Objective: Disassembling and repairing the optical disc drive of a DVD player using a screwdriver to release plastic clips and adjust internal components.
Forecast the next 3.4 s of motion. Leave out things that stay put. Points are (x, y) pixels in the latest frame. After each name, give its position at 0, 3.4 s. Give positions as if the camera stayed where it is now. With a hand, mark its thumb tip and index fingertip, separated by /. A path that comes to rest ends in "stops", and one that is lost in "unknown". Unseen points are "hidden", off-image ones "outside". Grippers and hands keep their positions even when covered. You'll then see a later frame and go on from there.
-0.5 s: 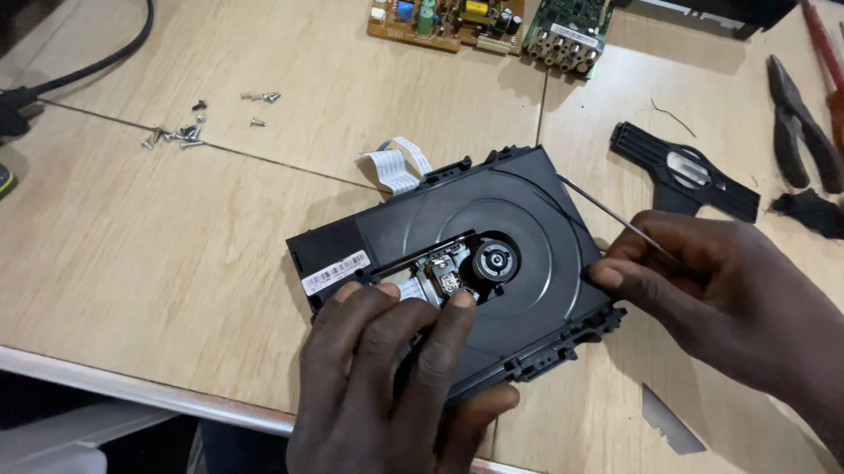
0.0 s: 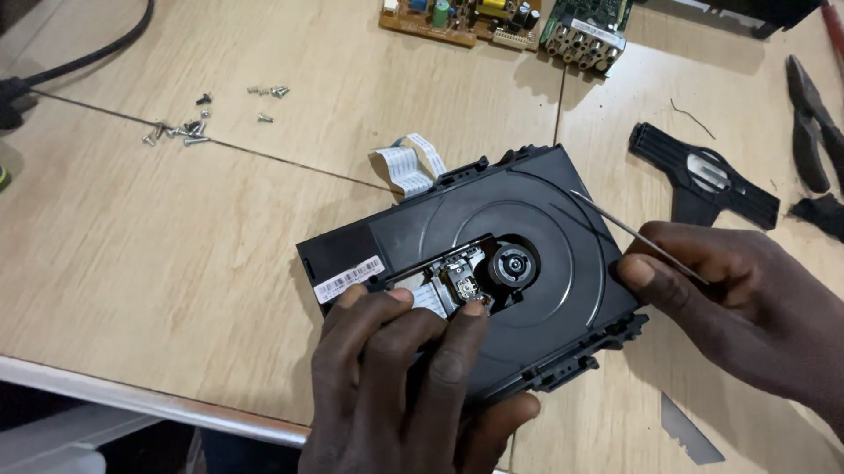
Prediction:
thin metal screwdriver shaft: (638, 237) (659, 215)
left hand: (533, 398)/(478, 313) (393, 445)/(391, 386)
right hand: (619, 262)/(663, 314) (635, 251)/(653, 292)

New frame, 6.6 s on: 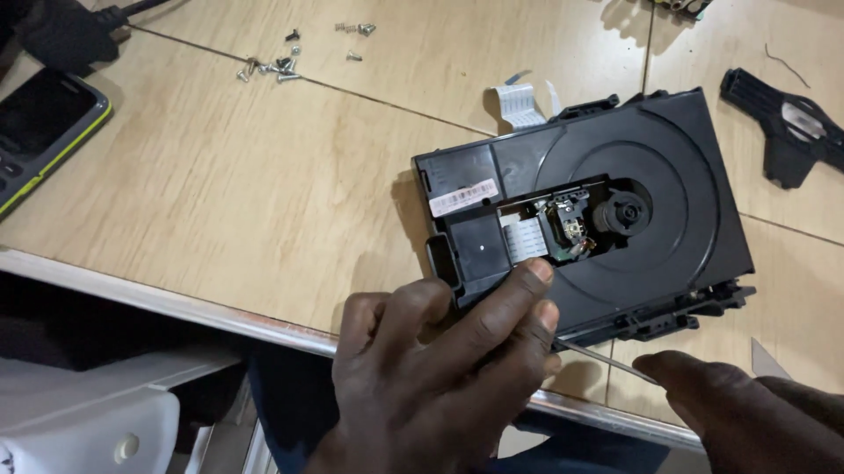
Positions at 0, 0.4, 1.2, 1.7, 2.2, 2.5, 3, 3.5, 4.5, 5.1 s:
black optical drive mechanism: (575, 226) (584, 241) (577, 237) (577, 240) (581, 241) (594, 243) (575, 242) (563, 245) (566, 248) (579, 241)
black plastic disc tray: (593, 166) (606, 178) (597, 174) (596, 178) (601, 180) (620, 181) (604, 180) (591, 182) (602, 190) (609, 192)
thin metal screwdriver shaft: (612, 362) (612, 368) (584, 292) (596, 301) (571, 304) (748, 207) outside (743, 207) (722, 235) (712, 247)
left hand: (557, 336)/(542, 324) (520, 361)/(543, 334) (541, 330)/(539, 362) (571, 374)/(529, 329) (564, 367)/(550, 307) (559, 353)/(569, 331) (531, 387)/(590, 335) (517, 352)/(583, 340) (737, 383)/(692, 324) (714, 363)/(665, 275)
right hand: (619, 462)/(628, 368) outside/(634, 365) (616, 376)/(589, 259) (597, 372)/(567, 259) (596, 373)/(572, 270) (837, 246)/(767, 245) outside (719, 256)/(697, 239) (696, 290)/(696, 286) (693, 298)/(699, 313)

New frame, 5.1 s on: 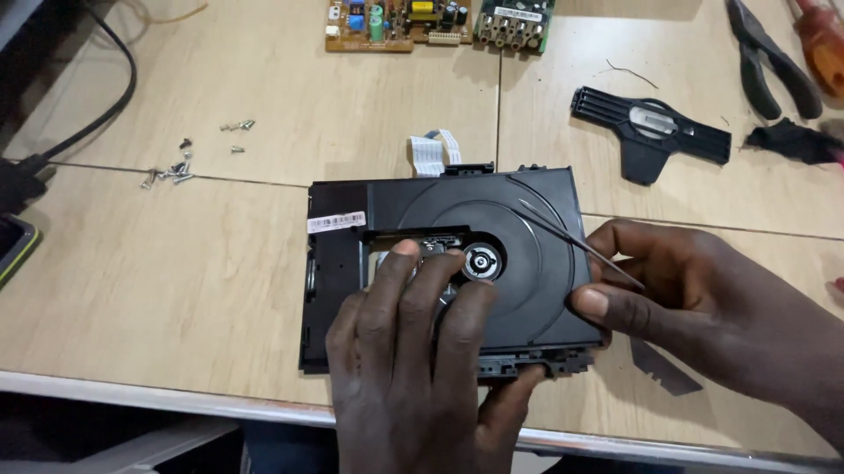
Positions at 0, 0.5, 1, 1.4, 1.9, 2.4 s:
thin metal screwdriver shaft: (583, 245) (585, 248) (578, 245) (599, 242) (594, 257) (607, 248)
left hand: (545, 357)/(486, 285) (543, 375)/(492, 313) (553, 357)/(503, 333) (484, 330)/(507, 344) (526, 332)/(499, 332) (489, 361)/(468, 316)
right hand: (572, 296)/(589, 308) (575, 303)/(603, 309) (575, 301)/(603, 309) (579, 314)/(618, 317) (584, 318)/(606, 323) (593, 326)/(563, 288)

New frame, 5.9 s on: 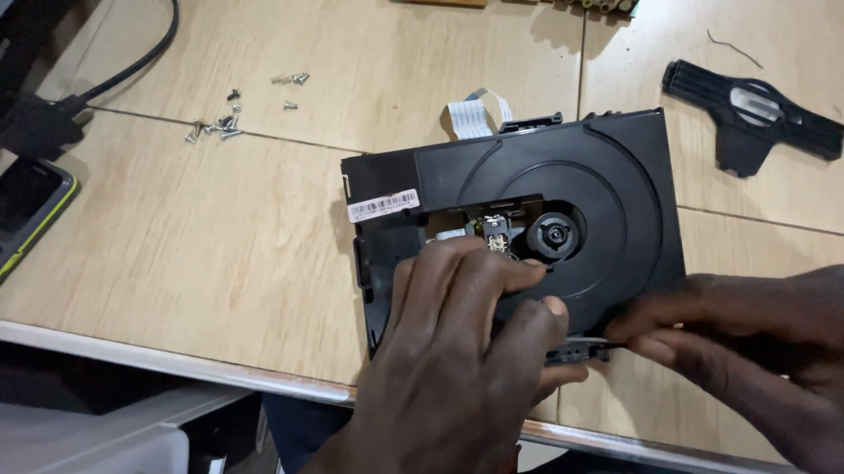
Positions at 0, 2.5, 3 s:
black optical drive mechanism: (504, 242) (509, 257) (484, 287)
thin metal screwdriver shaft: (609, 344) (836, 129) (706, 182)
left hand: (578, 372)/(548, 312) (614, 397)/(541, 357) (424, 458)/(305, 182)
right hand: (633, 330)/(608, 344) (829, 179)/outside (642, 218)/(650, 214)

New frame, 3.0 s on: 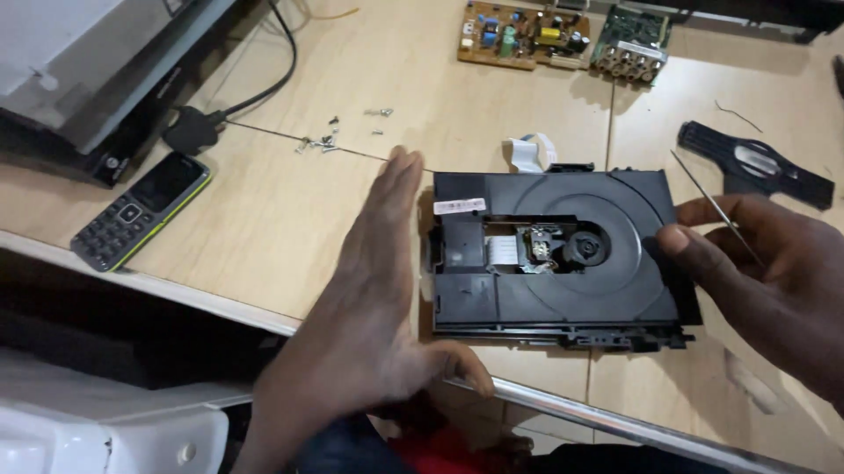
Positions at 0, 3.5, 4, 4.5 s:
thin metal screwdriver shaft: (717, 208) hidden hidden (740, 207)
left hand: (493, 384)/(419, 171) (447, 366)/(429, 166) (456, 377)/(430, 169) (458, 369)/(453, 197)

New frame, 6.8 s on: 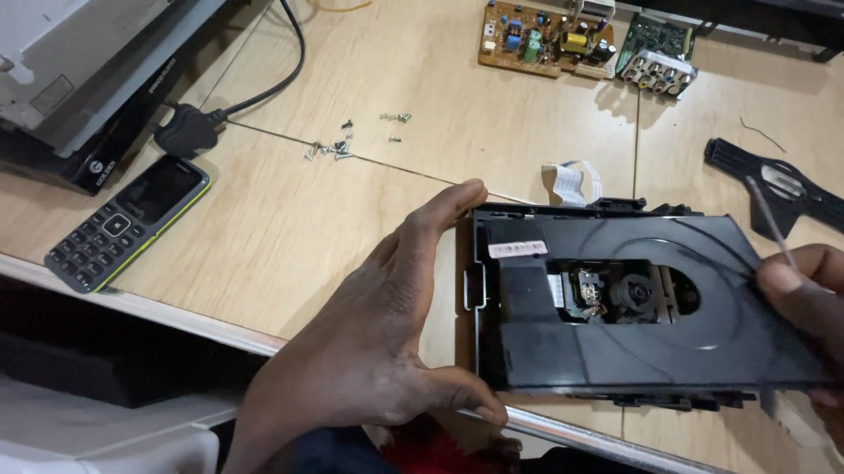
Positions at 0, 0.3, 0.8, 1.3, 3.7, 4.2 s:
black optical drive mechanism: (599, 298) (594, 295) (601, 294) (601, 302) (601, 263) (610, 264)
black plastic disc tray: (646, 250) (630, 247) (632, 242) (625, 251) (633, 245) (675, 273)
thin metal screwdriver shaft: (774, 232) (758, 240) (782, 249) (752, 252) hidden (761, 106)
left hand: (507, 417)/(471, 188) (505, 427)/(508, 231) (517, 366)/(508, 229) (519, 422)/(501, 240) (560, 370)/(564, 319) (578, 386)/(521, 316)
right hand: (758, 272)/(765, 288) (735, 272)/(741, 287) (744, 271)/(753, 270) (731, 276)/(742, 292) unknown

